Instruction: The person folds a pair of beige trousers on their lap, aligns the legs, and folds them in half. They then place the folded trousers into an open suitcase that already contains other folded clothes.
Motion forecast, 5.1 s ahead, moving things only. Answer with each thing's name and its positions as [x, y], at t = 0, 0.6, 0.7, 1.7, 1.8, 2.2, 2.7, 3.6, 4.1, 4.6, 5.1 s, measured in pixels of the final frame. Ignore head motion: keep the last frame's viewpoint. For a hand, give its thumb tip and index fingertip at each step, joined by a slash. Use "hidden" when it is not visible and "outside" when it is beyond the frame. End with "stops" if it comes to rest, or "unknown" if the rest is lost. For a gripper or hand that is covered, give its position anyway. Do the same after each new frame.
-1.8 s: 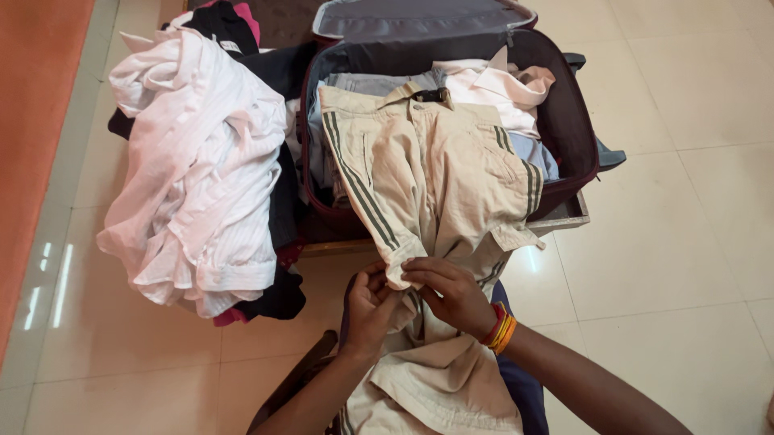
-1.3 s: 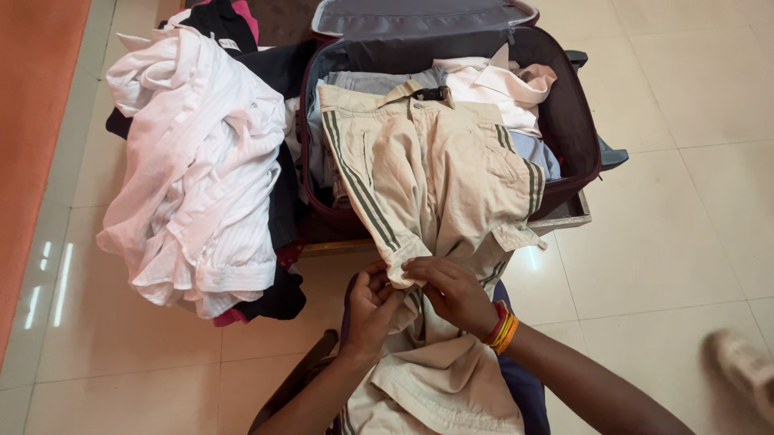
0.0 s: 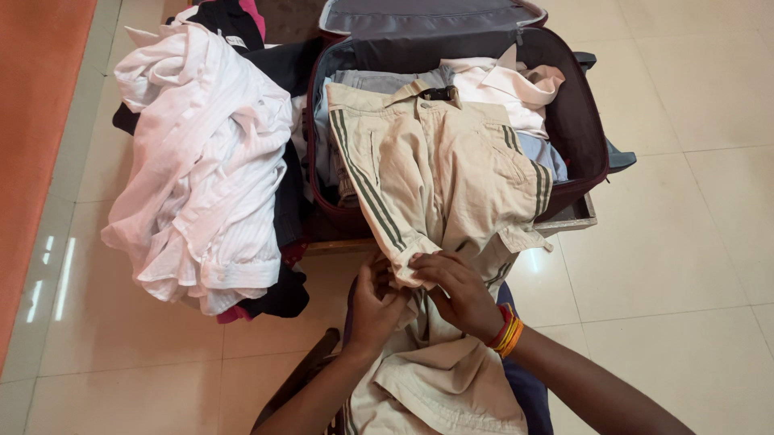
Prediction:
left hand: [411, 285]/[388, 249] [406, 290]/[397, 247] [405, 288]/[396, 247] [414, 280]/[396, 252] [411, 280]/[395, 252] [407, 276]/[392, 254] [401, 274]/[390, 251] [405, 278]/[390, 254] [405, 277]/[389, 250] [418, 290]/[384, 241] [398, 273]/[382, 242]
right hand: [425, 284]/[417, 270] [426, 286]/[415, 271] [426, 285]/[415, 271] [434, 275]/[423, 260] [433, 279]/[422, 262] [439, 271]/[430, 249] [439, 270]/[446, 259] [420, 303]/[408, 270] [435, 278]/[437, 255] [518, 202]/[551, 182] [517, 213]/[515, 199]

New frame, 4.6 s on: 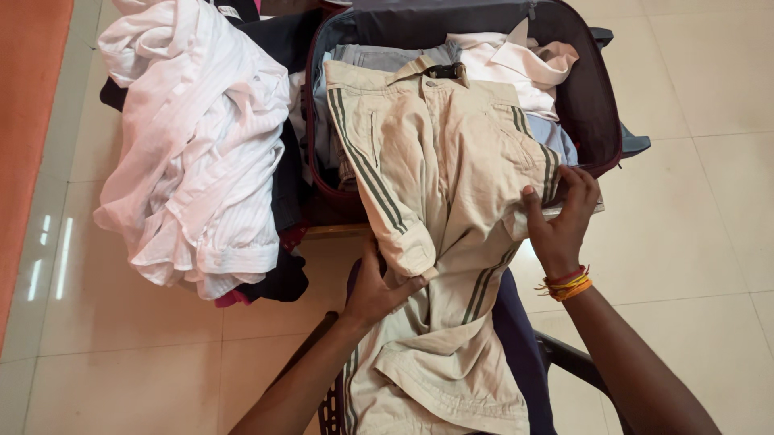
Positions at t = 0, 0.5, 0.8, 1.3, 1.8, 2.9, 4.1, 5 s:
beige cargo trousers with green side stripes: [445, 217] [443, 225] [446, 249] [442, 252] [439, 277] [439, 279] [436, 282] [438, 285]
left hand: [423, 279]/[387, 228] [402, 261]/[385, 229] [363, 259]/[399, 246] [374, 260]/[372, 234] [359, 251]/[331, 223] [398, 272]/[385, 234] [401, 256]/[384, 231] [437, 237]/[435, 211]
right hand: [527, 190]/[562, 169] [525, 201]/[523, 186] [562, 204]/[530, 189] [539, 208]/[525, 210] [517, 220]/[517, 215] [495, 198]/[508, 170] [457, 194]/[456, 165] [447, 244]/[448, 226]

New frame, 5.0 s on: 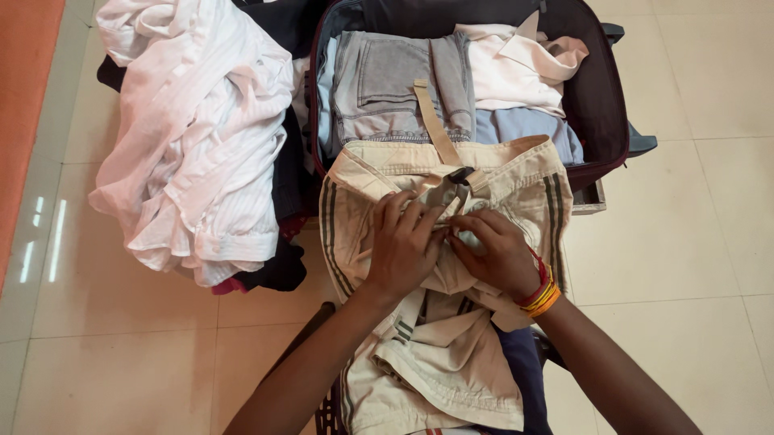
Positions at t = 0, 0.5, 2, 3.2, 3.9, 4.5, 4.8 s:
beige cargo trousers with green side stripes: [440, 280] [441, 281] [435, 267] stops
left hand: [442, 231]/[440, 205] [448, 221]/[439, 210] [452, 156]/[438, 152] [445, 149]/[435, 149] [442, 149]/[434, 142] [446, 148]/[434, 146] [446, 144]/[433, 152]
right hand: [451, 239]/[453, 221] [455, 227]/[460, 208] [454, 153]/[451, 145] [450, 158]/[450, 147] [452, 156]/[450, 148] [451, 154]/[454, 144] [452, 152]/[455, 144]

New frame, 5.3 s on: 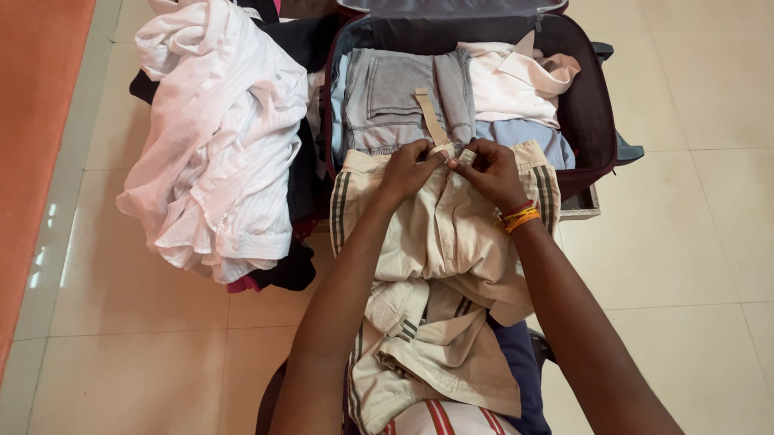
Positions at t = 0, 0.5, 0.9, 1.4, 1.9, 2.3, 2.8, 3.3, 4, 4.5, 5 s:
left hand: [446, 154]/[435, 161] [445, 156]/[431, 130] [413, 175]/[392, 143] [365, 191]/[325, 179] [367, 198]/[346, 194] [387, 222]/[355, 200] stops
right hand: [451, 163]/[461, 164] [458, 169]/[474, 131] [496, 190]/[552, 146] [540, 191]/[542, 187] [525, 197]/[530, 186] stops

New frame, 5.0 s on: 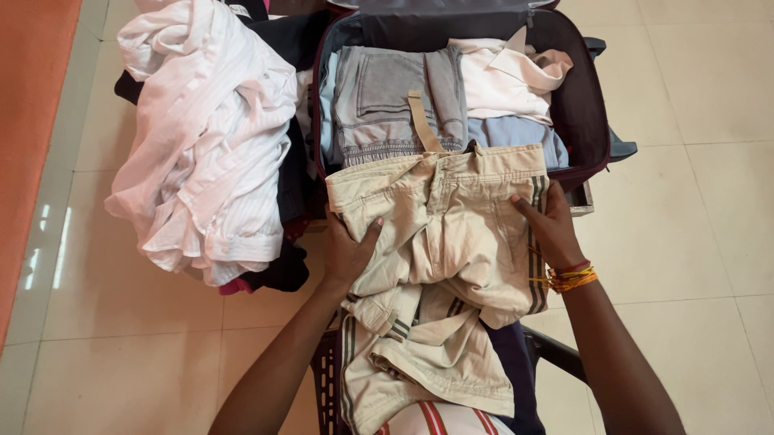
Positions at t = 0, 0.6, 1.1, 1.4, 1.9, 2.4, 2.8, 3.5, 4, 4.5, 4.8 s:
beige cargo trousers with green side stripes: [435, 278] [437, 278] [443, 214] [455, 168] [455, 185] [464, 187] [460, 197] [464, 203] [462, 203] [465, 202] [456, 202]
left hand: [380, 221]/[349, 200] [374, 252]/[353, 223] [380, 116]/[336, 62] [395, 102]/[333, 47] [400, 308]/[379, 273] [379, 341]/[399, 320] [377, 358]/[392, 346] [386, 374]/[368, 364] [370, 252]/[342, 220] [398, 191]/[378, 169] [408, 204]/[389, 173]
right hand: [515, 198]/[525, 186] [522, 218]/[523, 203] [582, 112]/[602, 74] [544, 93]/[595, 59] [465, 304]/[482, 266] [491, 287]/[499, 267] [488, 292]/[496, 272] [485, 253]/[491, 235] [502, 362]/[498, 345] [425, 208]/[419, 182] [408, 191]/[394, 166]

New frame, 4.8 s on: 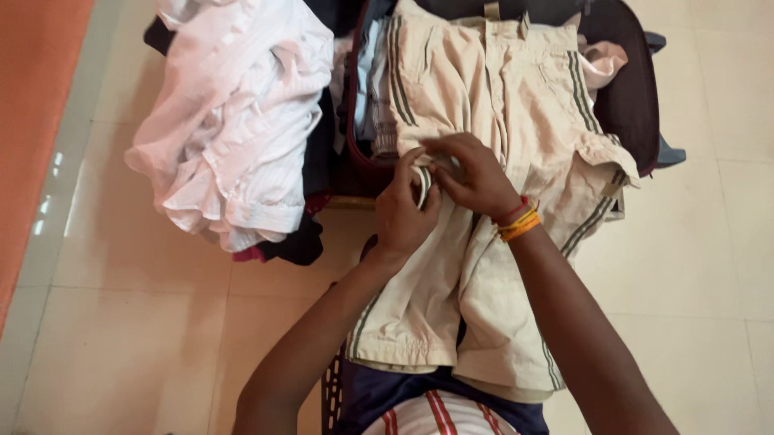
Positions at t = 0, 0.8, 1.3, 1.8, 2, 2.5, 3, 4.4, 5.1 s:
beige cargo trousers with green side stripes: [486, 187] [484, 191] [486, 192] [484, 194] [484, 193] [483, 196] [485, 197] [485, 203] [481, 209]
left hand: [435, 184]/[420, 149] [426, 165]/[403, 142] [423, 161]/[415, 140] [425, 158]/[418, 138] [415, 158]/[415, 133] [416, 154]/[396, 123] [421, 162]/[414, 138] [410, 163]/[400, 141] [430, 167]/[428, 147]
right hand: [436, 171]/[426, 143] [441, 160]/[433, 145] [440, 162]/[434, 143] [441, 158]/[434, 142] [447, 156]/[441, 140] [440, 161]/[436, 145] [429, 158]/[424, 141] [427, 153]/[425, 139] [438, 111]/[454, 99]

